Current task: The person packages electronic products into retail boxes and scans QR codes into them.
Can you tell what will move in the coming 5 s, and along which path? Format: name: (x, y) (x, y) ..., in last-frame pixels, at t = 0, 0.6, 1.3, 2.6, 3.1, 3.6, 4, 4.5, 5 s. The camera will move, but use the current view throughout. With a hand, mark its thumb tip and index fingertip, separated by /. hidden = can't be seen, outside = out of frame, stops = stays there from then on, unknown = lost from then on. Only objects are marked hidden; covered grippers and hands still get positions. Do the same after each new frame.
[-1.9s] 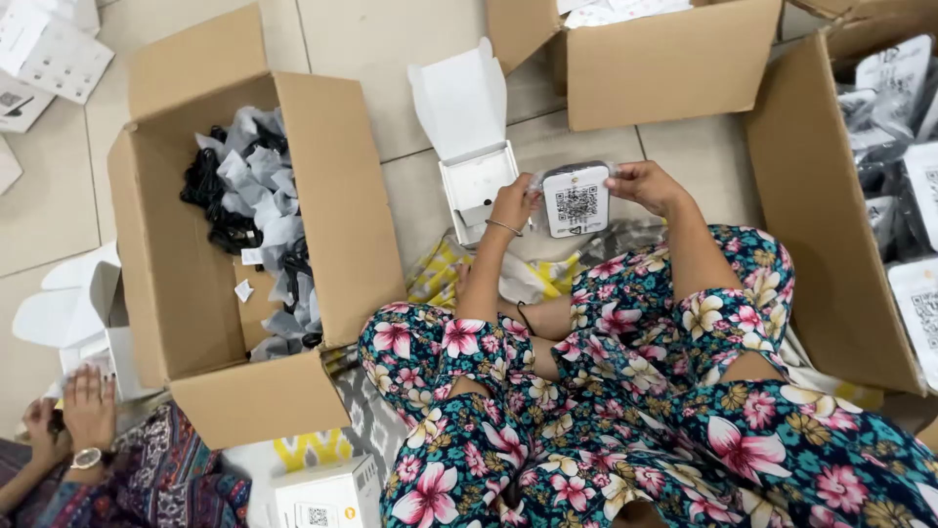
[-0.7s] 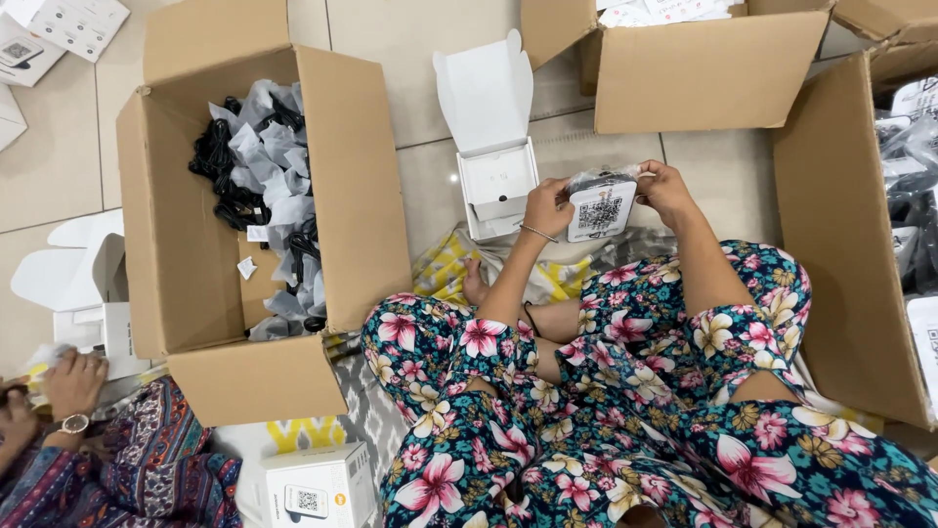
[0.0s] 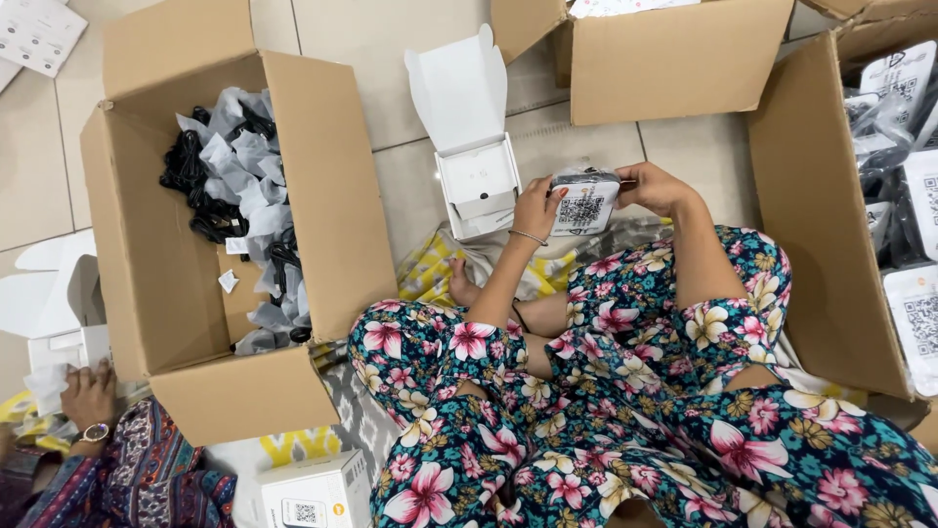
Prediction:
plastic-wrapped QR code device: (583, 204) (516, 192) (482, 199) (475, 197) (530, 245) (530, 245) (530, 245) (530, 245) hidden
white retail box: (479, 183) (479, 183) (479, 183) (475, 190) (504, 238) stops
QR code card: hidden hidden hidden hidden hidden outside (664, 13) (607, 37) (508, 209)
left hand: (563, 188)/(553, 174) (499, 141)/(493, 170) (476, 171)/(466, 176) (488, 236)/(458, 193) (521, 194)/(509, 149) (656, 23)/outside (641, 39)/(619, 38) (584, 37)/(574, 38) (484, 205)/(475, 212)
right hand: (616, 201)/(599, 183) (546, 139)/(540, 157) (512, 168)/(532, 178) (524, 230)/(508, 184) (523, 206)/(513, 165) outside (695, 33)/(722, 6) (641, 38)/(651, 50) (534, 205)/(540, 186)

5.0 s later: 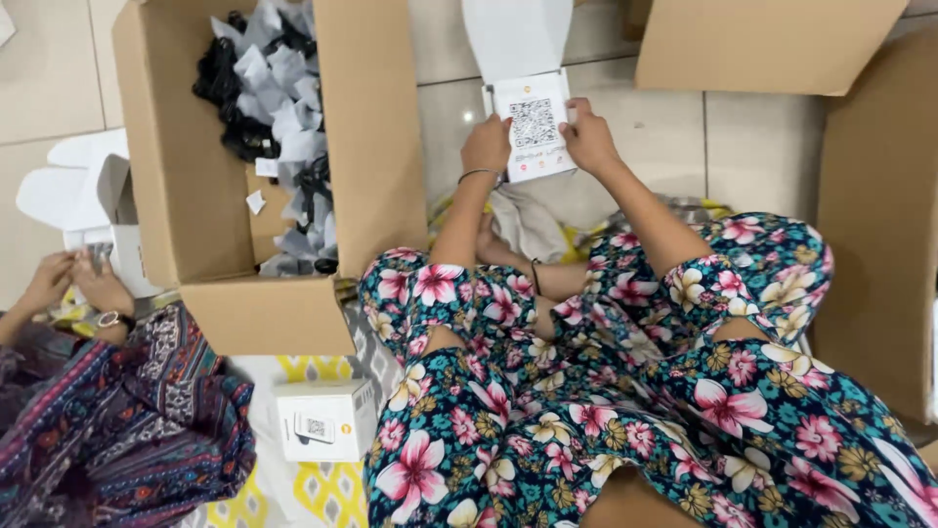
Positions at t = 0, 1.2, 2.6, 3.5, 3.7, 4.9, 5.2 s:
white retail box: (529, 120) (513, 152) (512, 144) (513, 141) (521, 143) (527, 146) (529, 144)
QR code card: (533, 126) (517, 160) (524, 166) hidden hidden hidden hidden
left hand: (510, 120)/(499, 128) (447, 73)/(459, 60) (498, 159)/(483, 113) (490, 189)/(495, 129) (490, 145)/(488, 119) (493, 122)/(497, 100) (498, 126)/(496, 100)
right hand: (562, 124)/(570, 103) (501, 182)/(498, 141) (563, 164)/(551, 92) (563, 172)/(545, 129) (571, 149)/(565, 118) (588, 111)/(576, 108) (588, 112)/(582, 108)

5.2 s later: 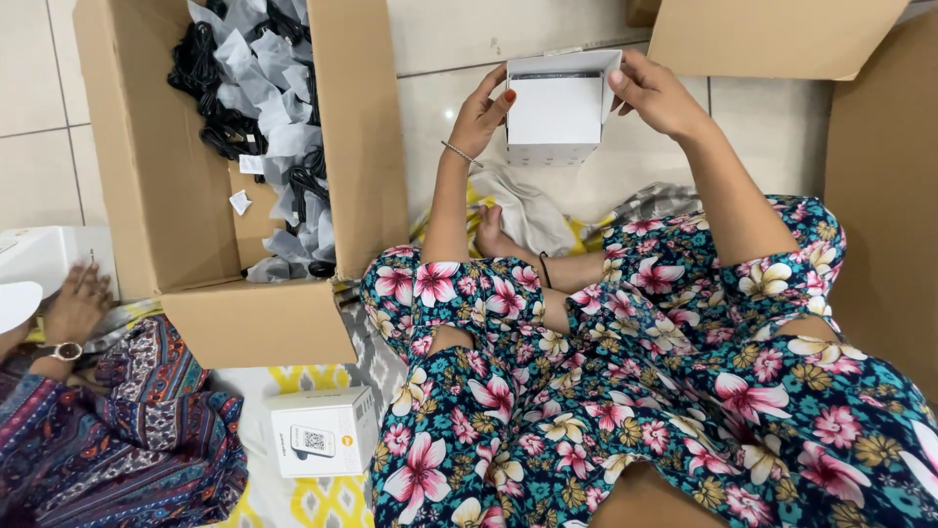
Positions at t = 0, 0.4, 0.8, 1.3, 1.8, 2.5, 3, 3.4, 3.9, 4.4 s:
white retail box: (557, 110) (555, 112) (549, 120) (543, 113) (543, 110) (542, 113) (561, 113) (631, 140) (764, 176) outside
left hand: (512, 91)/(509, 62) (514, 143)/(515, 83) (529, 143)/(512, 103) (539, 143)/(516, 80) (538, 153)/(518, 81) (541, 152)/(513, 85) (576, 183)/(526, 128) (553, 178)/(561, 155) (724, 157)/(720, 76) outside
right hand: (611, 74)/(604, 69) (597, 135)/(596, 83) (577, 148)/(587, 101) (571, 139)/(560, 68) (546, 146)/(565, 70) (561, 148)/(556, 75) (601, 144)/(586, 92) (605, 199)/(653, 118) (790, 176)/(820, 120) unknown

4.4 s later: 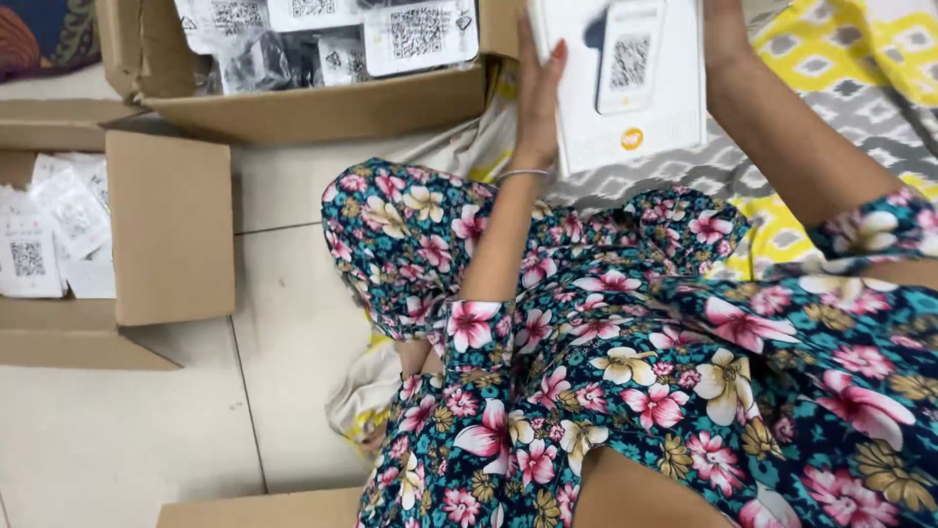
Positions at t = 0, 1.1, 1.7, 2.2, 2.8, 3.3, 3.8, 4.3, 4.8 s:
white retail box: (623, 76) (648, 136) hidden hidden hidden hidden hidden hidden hidden
white retail box: outside outside outside outside (435, 490) (377, 521) (283, 262) (289, 225) (267, 255)
left hand: (559, 52)/(521, 11) (600, 132)/(598, 94) (307, 258)/(311, 260) (281, 345)/(249, 370) outside outside (227, 248)/(238, 250) (316, 222)/(299, 198) (250, 273)/(224, 274)

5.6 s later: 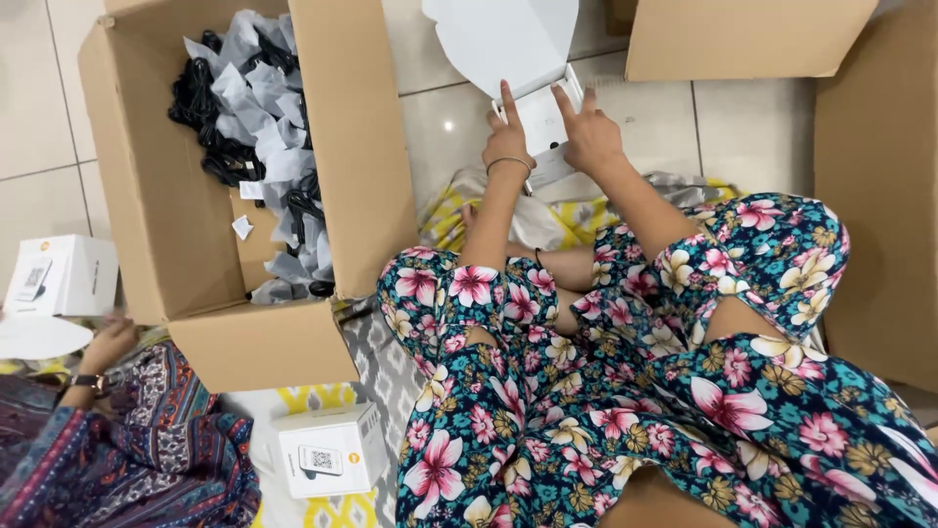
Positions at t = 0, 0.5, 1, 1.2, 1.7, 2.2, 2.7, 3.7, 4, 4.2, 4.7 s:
white retail box: (542, 125) (585, 103) (578, 100) stops
plastic-wrapped QR code device: hidden hidden hidden (892, 42) (892, 74) (894, 5) (693, 77) (670, 109) (663, 136) (656, 141) (662, 134)
left hand: (529, 162)/(494, 84) (550, 139)/(529, 67) (832, 87)/(850, 5) (806, 94)/(823, 26) (827, 79)/(833, 34) outside (668, 11)/(669, 7) (644, 74)/(642, 73) (632, 93)/(636, 60) (629, 97)/(639, 95) (628, 116)/(617, 115)
right hand: (573, 148)/(563, 80) (596, 138)/(636, 62) unknown

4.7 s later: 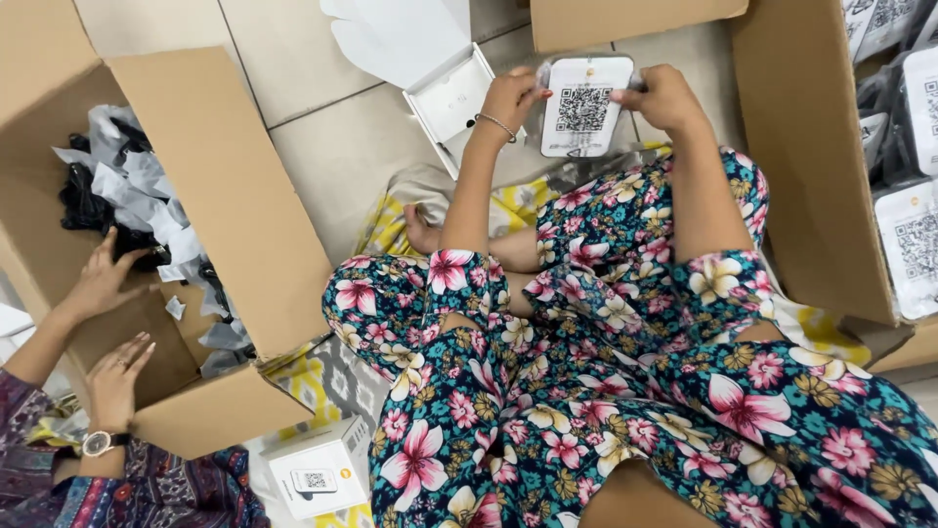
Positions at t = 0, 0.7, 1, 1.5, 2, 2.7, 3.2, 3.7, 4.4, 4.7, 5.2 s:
white retail box: (457, 109) (457, 109) (446, 100) (443, 101) (442, 100) (457, 90) (464, 90) (466, 102) (473, 91) (473, 91) (474, 79)
plastic-wrapped QR code device: (585, 106) (473, 106) (473, 104) (464, 105) (463, 107) (471, 95) (477, 97) (479, 106) (482, 97) (484, 88) (489, 80)
left hand: (546, 94)/(536, 94) (441, 108)/(436, 110) (478, 172)/(432, 107) (470, 171)/(423, 101) (467, 136)/(403, 93) (432, 82)/(402, 72) (457, 65)/(426, 79) (454, 81)/(432, 96) (451, 75)/(439, 63) (452, 56)/(440, 61) (444, 83)/(432, 58)
right hand: (613, 99)/(622, 96) (489, 57)/(501, 62) (499, 63)/(510, 57) (509, 136)/(481, 69) (510, 141)/(480, 75) (513, 134)/(481, 53) (516, 136)/(483, 50) (519, 141)/(478, 70) (485, 63)/(492, 31) (497, 62)/(495, 35) (494, 71)/(500, 21)

